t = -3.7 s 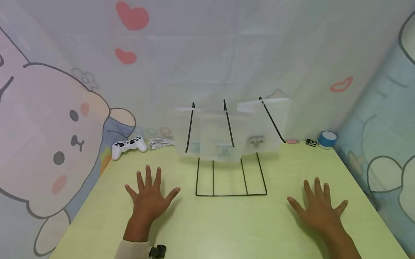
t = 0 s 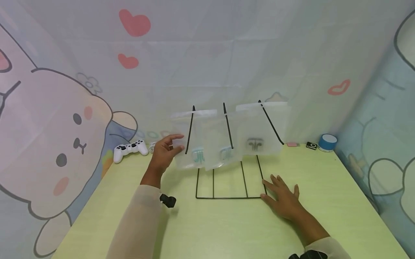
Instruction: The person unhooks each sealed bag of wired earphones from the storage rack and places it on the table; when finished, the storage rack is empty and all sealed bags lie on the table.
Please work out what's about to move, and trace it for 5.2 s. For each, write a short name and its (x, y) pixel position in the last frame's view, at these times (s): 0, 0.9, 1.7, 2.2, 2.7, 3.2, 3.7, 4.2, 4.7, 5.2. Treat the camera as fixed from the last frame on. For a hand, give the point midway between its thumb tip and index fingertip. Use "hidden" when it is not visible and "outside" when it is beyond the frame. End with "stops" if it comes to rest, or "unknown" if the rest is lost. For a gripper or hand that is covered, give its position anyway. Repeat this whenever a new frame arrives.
plastic bag with teal earphones: (195, 140) (187, 149) (170, 156) (170, 166) (166, 178) (163, 187) (152, 182) (162, 176) (168, 172) (171, 176)
left hand: (184, 141) (177, 148) (165, 152) (162, 162) (156, 173) (151, 181) (143, 174) (156, 168) (161, 166) (165, 170)

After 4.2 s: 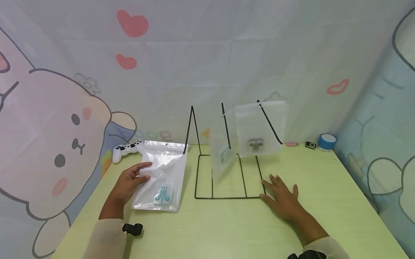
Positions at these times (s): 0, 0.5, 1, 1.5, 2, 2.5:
plastic bag with teal earphones: (161, 176) (167, 173) (170, 177) (173, 179) stops
left hand: (155, 168) (160, 166) (164, 171) (167, 173) (167, 174) (174, 169)

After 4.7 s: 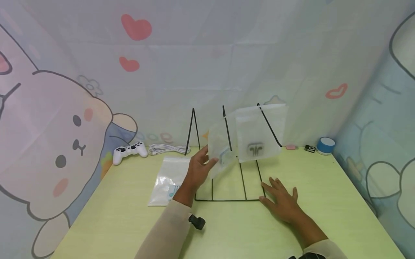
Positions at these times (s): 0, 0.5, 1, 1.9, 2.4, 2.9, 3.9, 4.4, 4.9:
plastic bag with light blue earphones: (222, 145) (222, 145) (221, 150) (221, 161) (219, 165) (217, 169) (215, 188) (200, 192) (178, 191)
left hand: (215, 150) (211, 149) (207, 150) (203, 157) (198, 163) (199, 166) (196, 185) (185, 189) (166, 187)

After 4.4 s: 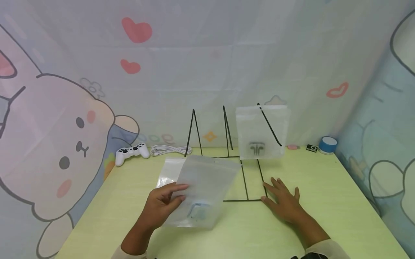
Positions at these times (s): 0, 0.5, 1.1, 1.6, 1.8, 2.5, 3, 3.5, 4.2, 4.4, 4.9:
plastic bag with light blue earphones: (200, 192) (179, 191) (146, 179) (131, 179) (132, 182) (138, 184) stops
left hand: (186, 189) (168, 188) (139, 173) (128, 173) (128, 176) (132, 176) (132, 177) (137, 175) (183, 178) (196, 182) (218, 184)

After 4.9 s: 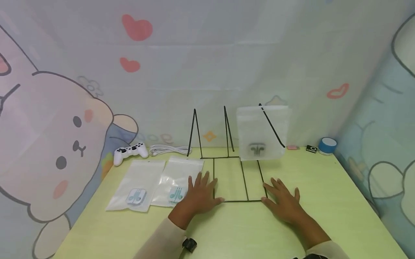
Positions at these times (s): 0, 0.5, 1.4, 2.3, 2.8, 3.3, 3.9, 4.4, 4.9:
plastic bag with black earphones: (262, 133) (262, 133) (262, 133) (262, 133) (262, 133) (262, 132) (264, 133) (266, 136) (276, 138)
right hand: (258, 186) (257, 187) (258, 186) (275, 166) (281, 148) (277, 140) (270, 137) (274, 137) (285, 135)

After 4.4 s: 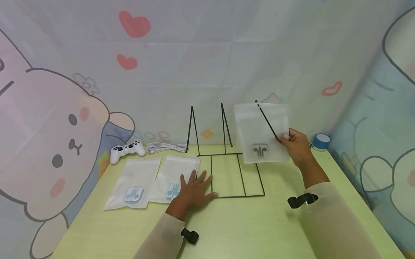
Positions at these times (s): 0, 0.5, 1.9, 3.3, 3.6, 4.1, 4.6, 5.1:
plastic bag with black earphones: (263, 133) (272, 135) (296, 159) (315, 170) (315, 168) (307, 166) (298, 168) (296, 168)
right hand: (270, 134) (281, 132) (304, 152) (317, 165) (314, 166) (313, 161) (305, 164) (299, 167)

